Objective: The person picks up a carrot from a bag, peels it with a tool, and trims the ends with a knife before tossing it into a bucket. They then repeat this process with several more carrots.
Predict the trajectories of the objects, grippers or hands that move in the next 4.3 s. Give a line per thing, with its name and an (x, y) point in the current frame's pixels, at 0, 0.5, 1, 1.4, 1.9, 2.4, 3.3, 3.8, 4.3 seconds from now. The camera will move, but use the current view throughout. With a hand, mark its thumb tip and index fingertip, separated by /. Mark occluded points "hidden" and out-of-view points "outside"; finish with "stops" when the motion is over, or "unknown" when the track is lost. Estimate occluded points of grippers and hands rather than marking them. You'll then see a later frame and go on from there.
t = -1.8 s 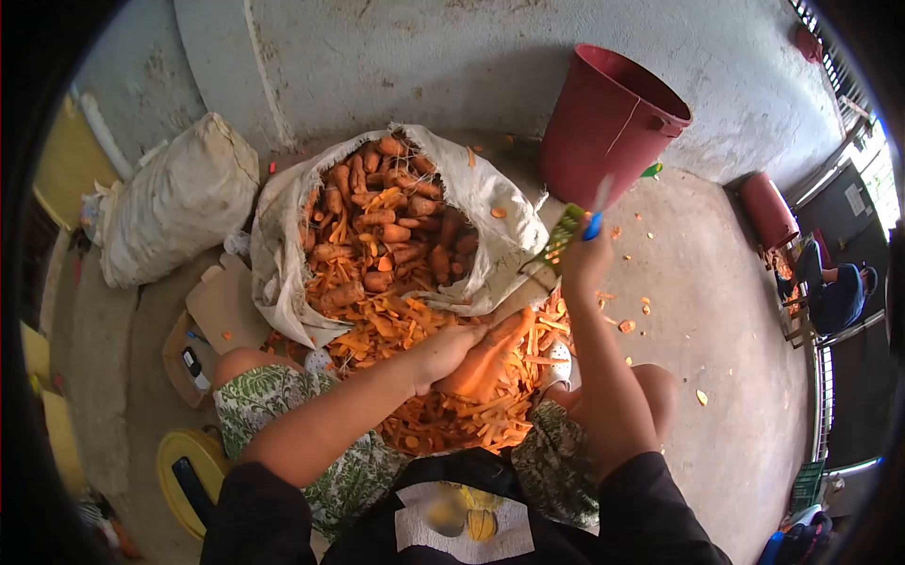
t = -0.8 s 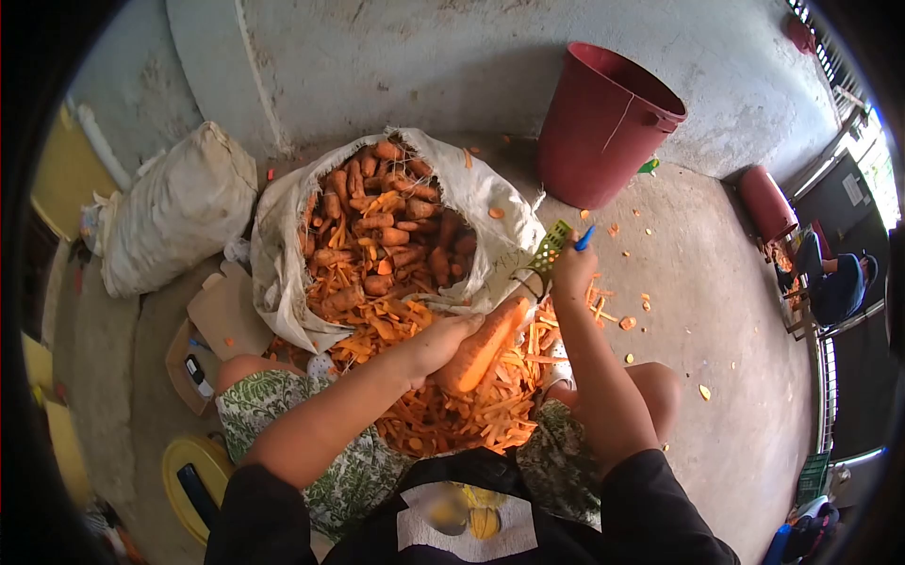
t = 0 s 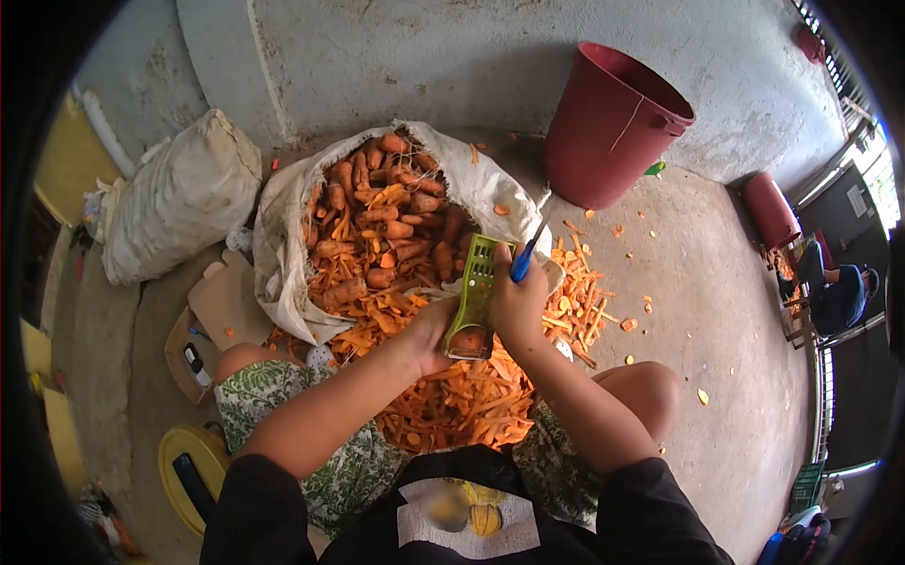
large tapered carrot: (468, 339) (483, 337) (464, 341) (481, 345) (459, 317) (462, 341) (459, 323) (447, 305) (478, 343)
green grater-style peeler: (475, 294) (563, 241) (469, 294) (535, 246) (483, 279) (468, 295) (511, 251) (485, 277) (512, 255)
blue-handled knife: (532, 246) (610, 224) (523, 241) (579, 209) (545, 237) (525, 253) (564, 222) (552, 237) (558, 227)
left hand: (469, 296)/(491, 304) (480, 300)/(497, 318) (460, 288)/(485, 294) (482, 311)/(496, 329) (459, 283)/(482, 292) (459, 290)/(483, 297) (454, 286)/(481, 312) (439, 277)/(466, 282) (470, 297)/(497, 318)
right hand: (498, 246)/(495, 264) (590, 214)/(579, 235) (491, 248)/(487, 265) (560, 219)/(555, 237) (511, 233)/(503, 256) (496, 250)/(489, 263) (539, 214)/(532, 234) (514, 231)/(505, 255) (539, 222)/(531, 242)

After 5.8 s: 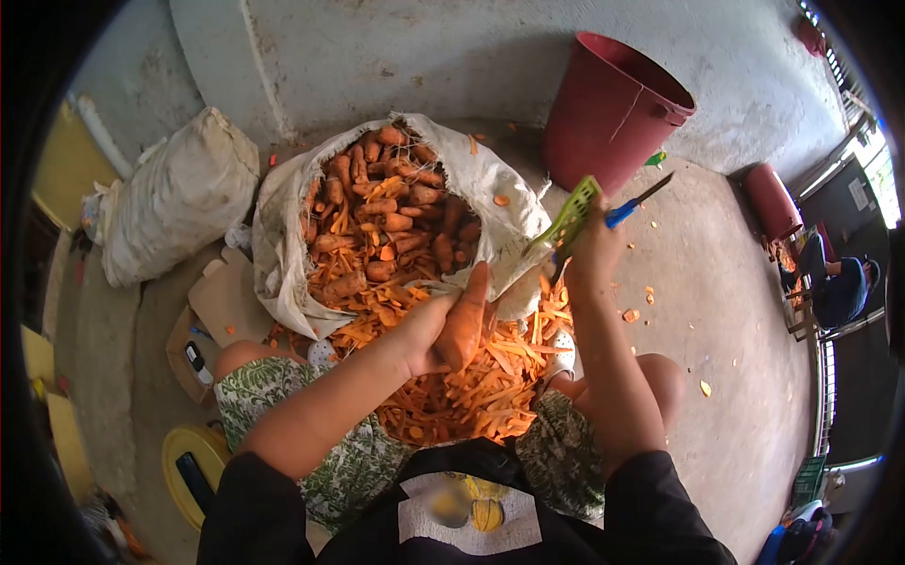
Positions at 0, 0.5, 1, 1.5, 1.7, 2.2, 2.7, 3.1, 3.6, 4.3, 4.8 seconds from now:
large tapered carrot: (464, 321) (465, 337) (471, 334) (477, 343) (471, 335) (461, 323) (467, 329) (487, 341) (462, 331) (485, 322) (459, 319)
green grater-style peeler: (566, 222) (475, 290) (543, 231) (535, 238) (555, 227) (488, 273) (481, 284) (542, 244) (483, 270) (559, 238) (490, 259)
blue-handled knife: (635, 202) (537, 242) (605, 205) (582, 216) (614, 205) (545, 226) (533, 240) (581, 227) (545, 221) (602, 219) (553, 214)
left hand: (470, 290)/(494, 306) (468, 286)/(489, 297) (476, 301)/(493, 323) (478, 308)/(493, 327) (473, 305)/(488, 324) (461, 290)/(485, 301) (464, 292)/(488, 299) (481, 308)/(497, 331) (461, 289)/(486, 303) (484, 297)/(502, 312) (460, 281)/(483, 291)
right hand: (596, 198)/(580, 214) (501, 239)/(498, 260) (572, 203)/(559, 223) (565, 211)/(558, 227) (580, 204)/(568, 223) (515, 232)/(510, 256) (510, 238)/(503, 261) (565, 222)/(559, 234) (513, 227)/(504, 247) (584, 218)/(573, 232) (525, 215)/(515, 242)

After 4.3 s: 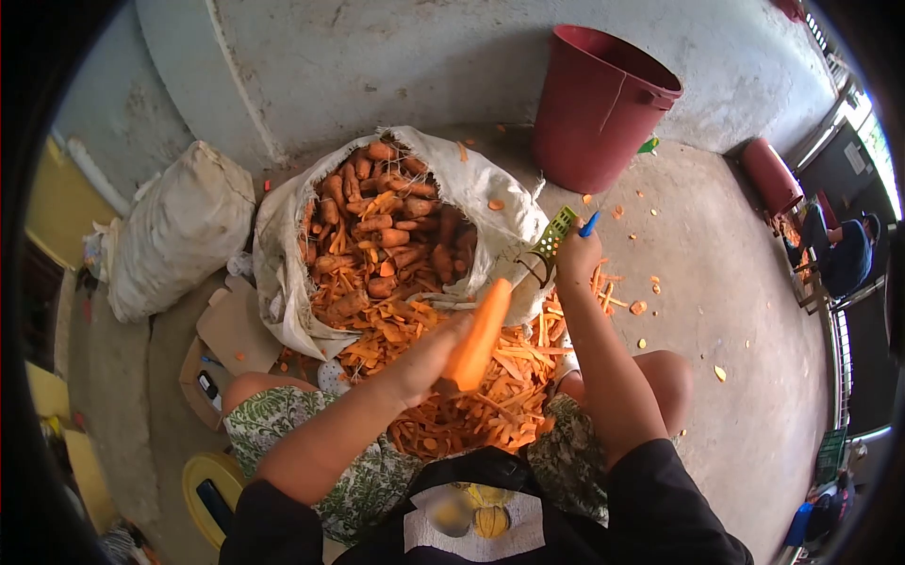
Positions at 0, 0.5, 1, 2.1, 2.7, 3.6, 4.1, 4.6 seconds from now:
large tapered carrot: (477, 339) (453, 336) (437, 298) (453, 304) (447, 290) (455, 284) (469, 313) (437, 281)
green grater-style peeler: (552, 242) (479, 274) (503, 331) (487, 351) (498, 331) (503, 338) (513, 292) (497, 323)
blue-handled knife: (594, 218) (538, 221) (469, 281) (484, 291) (476, 266) (480, 295) (526, 256) (473, 270)
left hand: (473, 315)/(494, 327) (450, 298)/(475, 305) (451, 315)/(439, 297) (474, 318)/(475, 288) (452, 327)/(450, 299) (464, 313)/(461, 289) (470, 336)/(475, 306) (445, 309)/(439, 285)
right hand: (575, 219)/(566, 233) (509, 226)/(502, 253) (491, 297)/(499, 294) (464, 307)/(456, 303) (483, 289)/(487, 288) (502, 306)/(505, 299) (523, 272)/(526, 278) (492, 286)/(498, 284)

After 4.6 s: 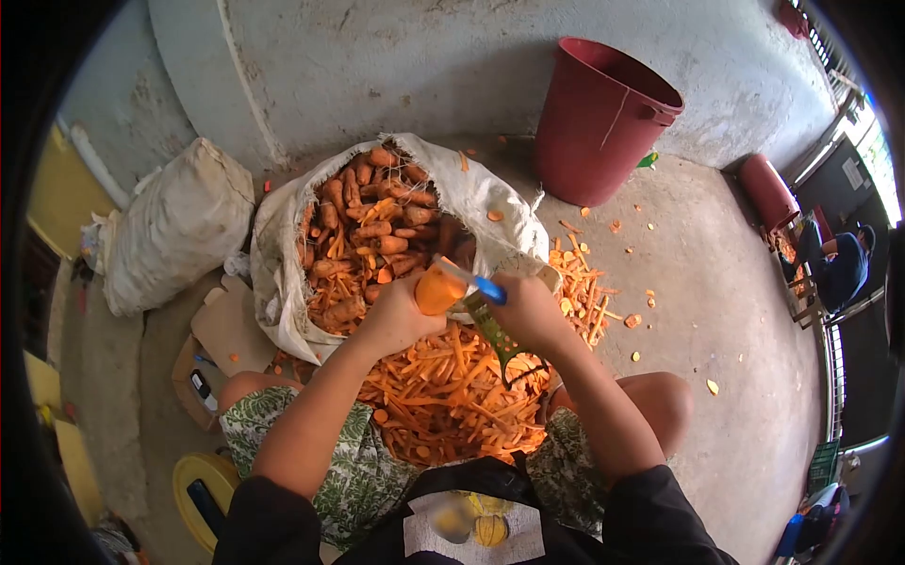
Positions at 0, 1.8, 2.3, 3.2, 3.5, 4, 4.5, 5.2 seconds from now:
large tapered carrot: (438, 290) (643, 74) hidden hidden hidden hidden hidden hidden
green grater-style peeler: (496, 333) (665, 112) (568, 278) (587, 304) (586, 299) (587, 295) (593, 301) (577, 281)
blue-handled knife: (474, 280) (669, 96) (579, 237) (567, 274) (572, 275) (578, 277) (582, 285) (577, 253)
left hand: (446, 318)/(440, 294) (403, 357)/(396, 326) (408, 354)/(397, 335) (423, 283)/(421, 286) (447, 245)/(440, 242) (450, 252)/(435, 246) (452, 252)/(439, 252) (397, 184)/(421, 190)
right hand: (493, 296)/(499, 295) (659, 105)/(664, 102) (563, 246)/(565, 239) (572, 284)/(577, 285) (577, 284)/(582, 285) (579, 282)/(585, 284) (584, 290)/(587, 290) (578, 266)/(577, 264)

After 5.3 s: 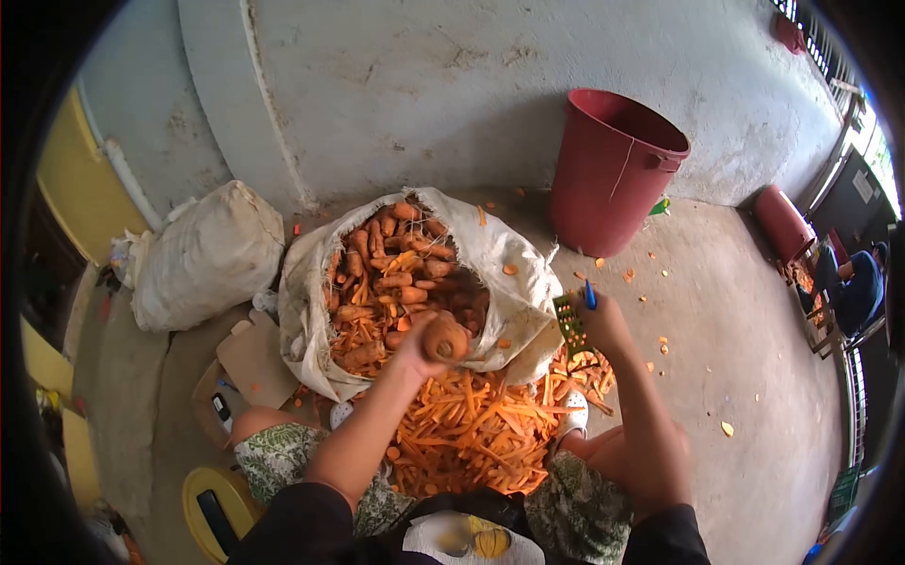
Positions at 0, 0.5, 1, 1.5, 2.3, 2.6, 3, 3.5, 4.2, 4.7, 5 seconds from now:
thick orange carrot: (444, 339) (449, 381) (455, 383) (454, 390) (463, 407) (476, 414) (470, 411) (472, 397) (485, 403) (470, 409) (477, 395)
green grater-style peeler: (571, 323) (477, 350) (467, 360) (477, 346) (467, 373) (512, 328) (469, 375) (534, 319) (562, 308) (483, 360) (547, 317)
blue-handled knife: (590, 294) (537, 302) (502, 320) (528, 305) (513, 330) (552, 293) (509, 334) (584, 289) (603, 291) (520, 322) (598, 289)
left hand: (435, 306)/(455, 312) (445, 346)/(475, 348) (443, 357)/(468, 363) (449, 356)/(473, 365) (460, 364)/(482, 371) (479, 379)/(494, 394) (468, 367)/(486, 375) (474, 371)/(493, 385) (485, 376)/(503, 392) (475, 373)/(494, 385) (477, 372)/(496, 386)
right hand: (570, 302)/(574, 306) (505, 307)/(494, 324) (492, 315)/(492, 330) (503, 306)/(494, 324) (493, 325)/(489, 339) (535, 301)/(531, 316) (494, 326)/(491, 342) (561, 292)/(550, 306) (586, 286)/(576, 302) (509, 323)/(511, 333) (571, 293)/(562, 305)

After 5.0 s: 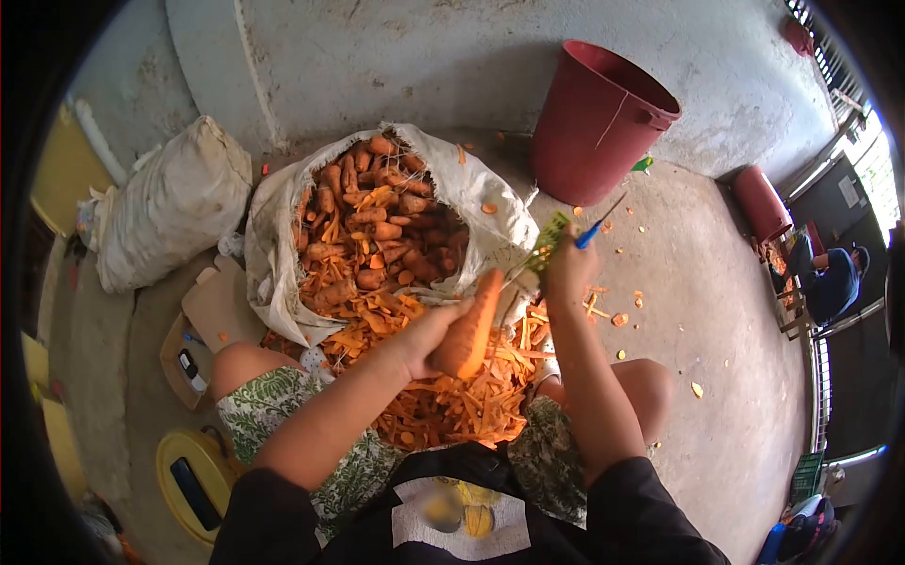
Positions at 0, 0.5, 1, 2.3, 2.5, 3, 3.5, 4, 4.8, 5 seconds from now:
thick orange carrot: (471, 328) (473, 348) (458, 350) (457, 333) (459, 350) (461, 331) (478, 350) (438, 299) (453, 328) (440, 306)
green grater-style peeler: (543, 249) (510, 256) (462, 307) (486, 282) (464, 305) (520, 253) (521, 253) (506, 265) (504, 337) (452, 366)
blue-handled knife: (598, 223) (550, 237) (509, 268) (544, 244) (504, 270) (578, 226) (561, 222) (533, 232) (468, 272) hidden
left hand: (471, 301)/(491, 319) (470, 307)/(488, 321) (455, 297)/(477, 309) (461, 294)/(480, 309) (458, 296)/(478, 309) (459, 301)/(481, 317) (475, 320)/(485, 339) (458, 312)/(448, 287) (464, 347)/(464, 330) (466, 319)/(458, 297)
right hand: (569, 225)/(558, 237) (533, 234)/(532, 246) (488, 259)/(489, 273) (517, 241)/(514, 262) (486, 262)/(490, 274) (550, 227)/(541, 245) (540, 234)/(538, 245) (517, 231)/(519, 242) (476, 295)/(482, 297) (427, 331)/(420, 308)

